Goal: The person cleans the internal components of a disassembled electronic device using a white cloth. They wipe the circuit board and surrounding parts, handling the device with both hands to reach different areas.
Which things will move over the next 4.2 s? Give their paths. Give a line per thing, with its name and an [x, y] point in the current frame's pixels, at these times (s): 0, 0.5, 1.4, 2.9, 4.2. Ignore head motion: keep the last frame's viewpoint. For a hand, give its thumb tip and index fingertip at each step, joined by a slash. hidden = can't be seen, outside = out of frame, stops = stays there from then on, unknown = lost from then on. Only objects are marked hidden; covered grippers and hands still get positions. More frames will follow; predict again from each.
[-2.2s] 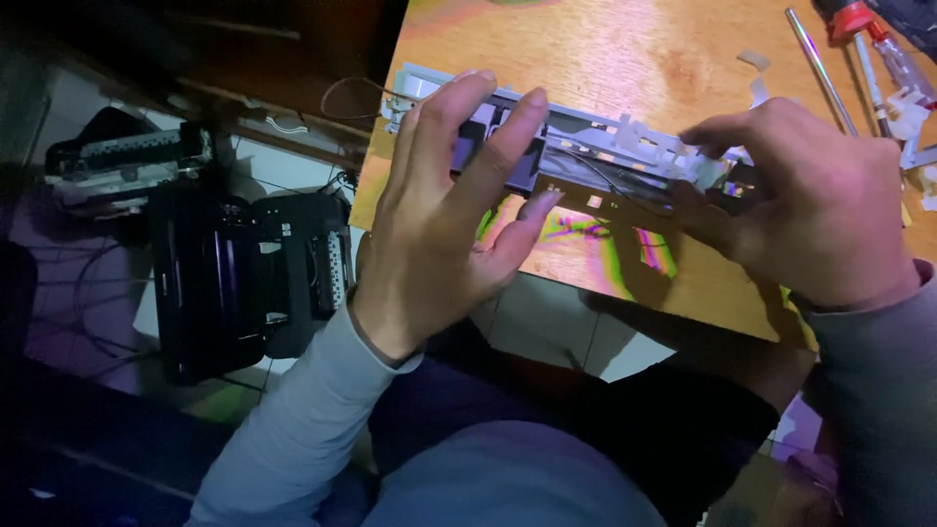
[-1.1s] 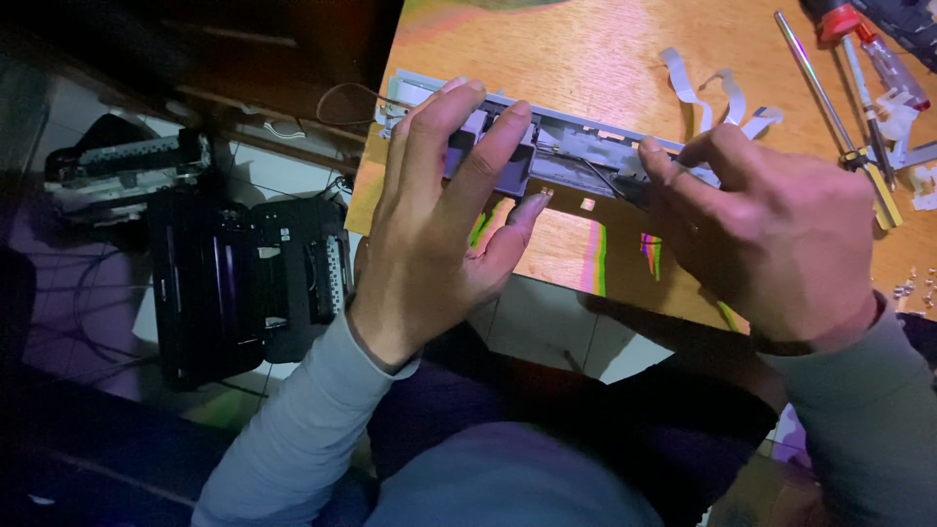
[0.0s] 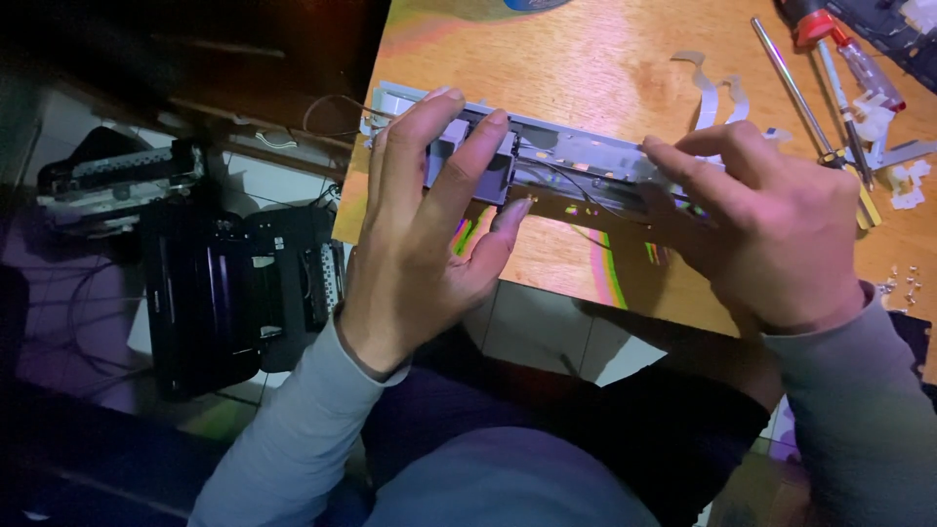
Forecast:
metal printer rail with black cartridge carriage: [586, 161] [584, 163] [578, 161] [572, 161] [591, 141]
white ribbon cable with plastic guide: [627, 161] [622, 163] [628, 158] [599, 156] [618, 162]
right hand: [630, 201]/[648, 143] [615, 201]/[636, 149] [583, 149]/[572, 134] [581, 184]/[610, 142] [617, 175]/[627, 146]

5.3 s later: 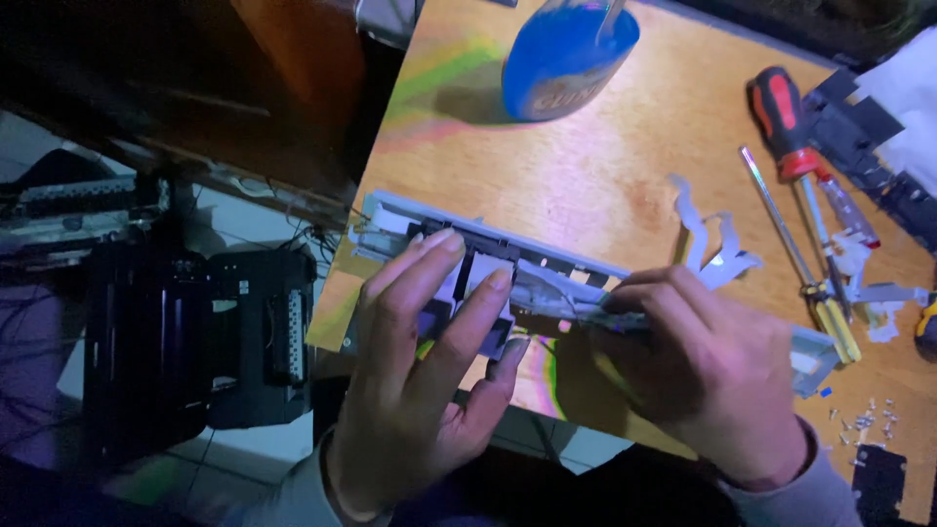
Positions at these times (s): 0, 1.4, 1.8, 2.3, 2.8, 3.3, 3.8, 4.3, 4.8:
white ribbon cable with plastic guide: [612, 316] [583, 321] [582, 322] [594, 308] [596, 305] [599, 298] [604, 294] [604, 298] [595, 276]
right hand: [585, 336]/[612, 306] [603, 337]/[581, 312] [607, 340]/[583, 316] [607, 325]/[608, 295] [608, 304]/[624, 298] [616, 299]/[632, 296] [621, 283]/[637, 292] [616, 283]/[668, 265] [604, 292]/[604, 261]

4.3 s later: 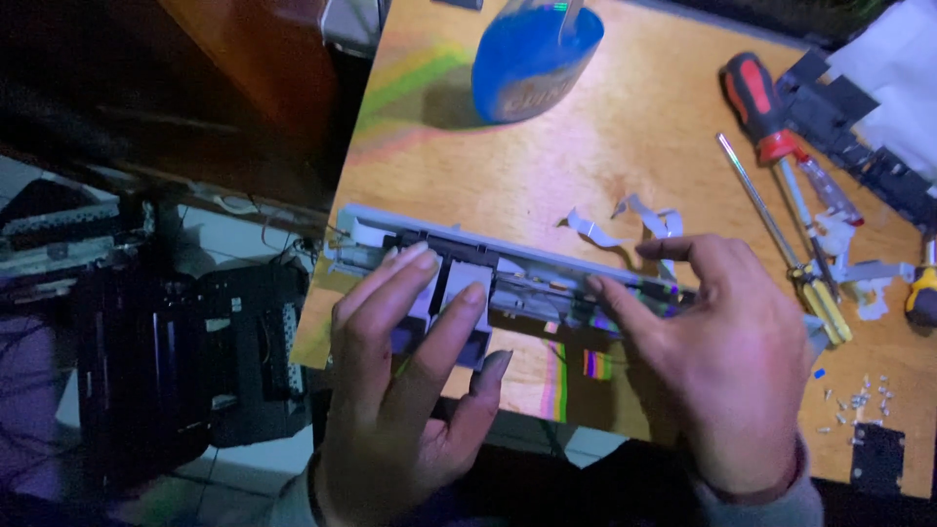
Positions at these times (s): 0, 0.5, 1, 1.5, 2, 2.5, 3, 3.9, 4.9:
metal printer rail with black cartridge carriage: [556, 290] [548, 291] [552, 301] [543, 298] [554, 296] [558, 282] [562, 272] [592, 308] [590, 308]
white ribbon cable with plastic guide: [589, 297] [577, 276] [581, 273] [571, 275] [572, 265] [599, 270] [624, 274] [657, 318] [647, 319]
right hand: [599, 282]/[650, 259] [587, 291]/[586, 259] [594, 281]/[597, 262] [575, 269]/[607, 263] [585, 269]/[595, 264] unknown

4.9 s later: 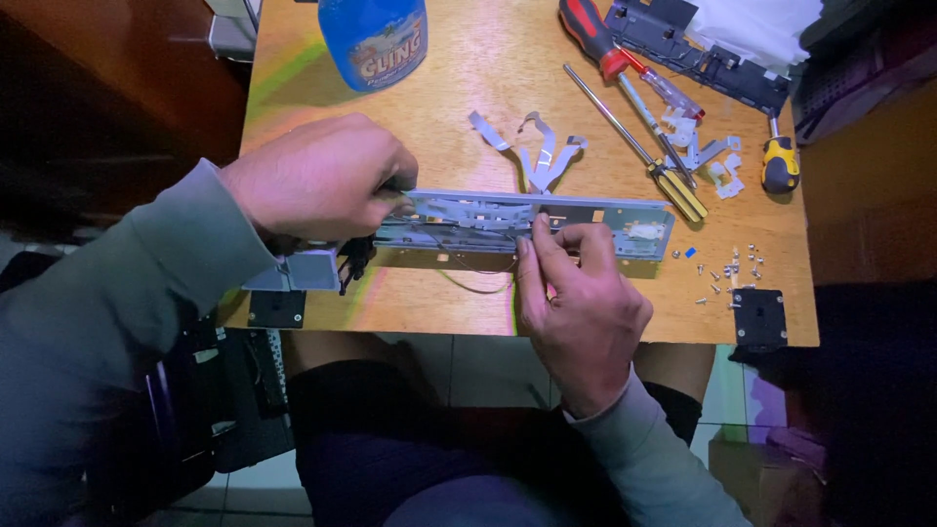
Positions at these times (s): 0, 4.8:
white ribbon cable with plastic guide: [495, 222] [445, 213]
right hand: [527, 240]/[533, 219] [457, 217]/[457, 202]

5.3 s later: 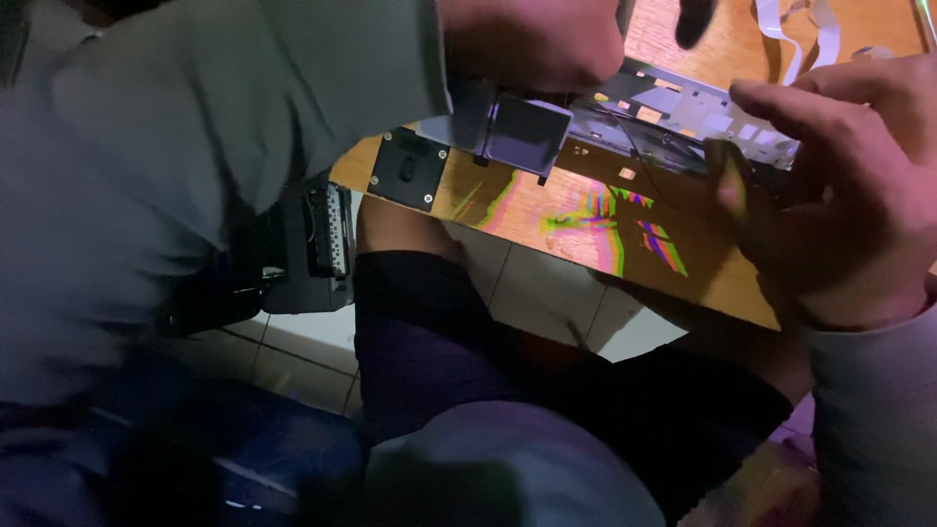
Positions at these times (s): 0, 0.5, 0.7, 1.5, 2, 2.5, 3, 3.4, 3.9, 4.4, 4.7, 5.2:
metal printer rail with black cartridge carriage: hidden [635, 114] [632, 118] [610, 122] [645, 143] [640, 141] [640, 141] [632, 136] stops
white ribbon cable with plastic guide: [725, 120] [694, 142] [701, 148] [763, 141] [694, 278] [711, 263] [691, 263] [698, 265] [692, 266] [691, 265] [698, 277] [694, 289]
right hand: [717, 131]/[751, 83] [684, 165]/[723, 109] [699, 173]/[733, 122] [708, 214]/[802, 127] [702, 290]/[740, 235] [799, 172]/[831, 181] [789, 168]/[789, 208] [800, 182]/[800, 217] [797, 186]/[796, 185] [806, 171]/[799, 188] [796, 201]/[786, 225] [773, 237]/[789, 270]

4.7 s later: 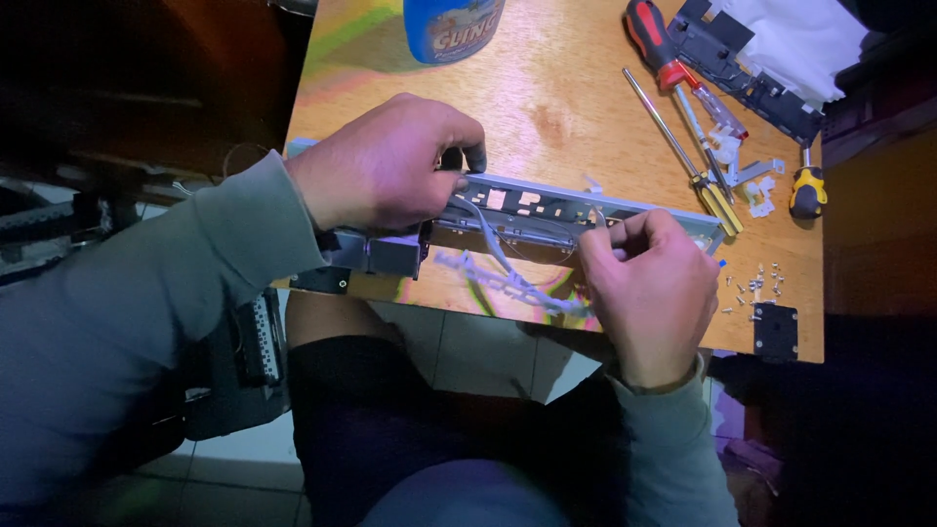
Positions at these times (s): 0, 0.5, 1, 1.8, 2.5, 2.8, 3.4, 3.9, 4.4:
white ribbon cable with plastic guide: [564, 305] [561, 313] [571, 301] [567, 291] [608, 264] [612, 258] [526, 321] [469, 331] [519, 283]
left hand: [473, 184]/[469, 182] [477, 184]/[466, 180] [463, 175]/[470, 172] [464, 178]/[474, 171] [496, 137]/[471, 146] [513, 65]/[474, 126] [548, 269]/[501, 252] [480, 281]/[485, 266] [522, 282]/[516, 246]
right hand: [606, 241]/[606, 257] [599, 267]/[614, 287] [633, 251]/[639, 274] [606, 224]/[623, 241] [698, 234]/[696, 245] [695, 230]/[694, 274] [567, 354]/[572, 348] [596, 292]/[584, 281] [501, 213]/[505, 234]

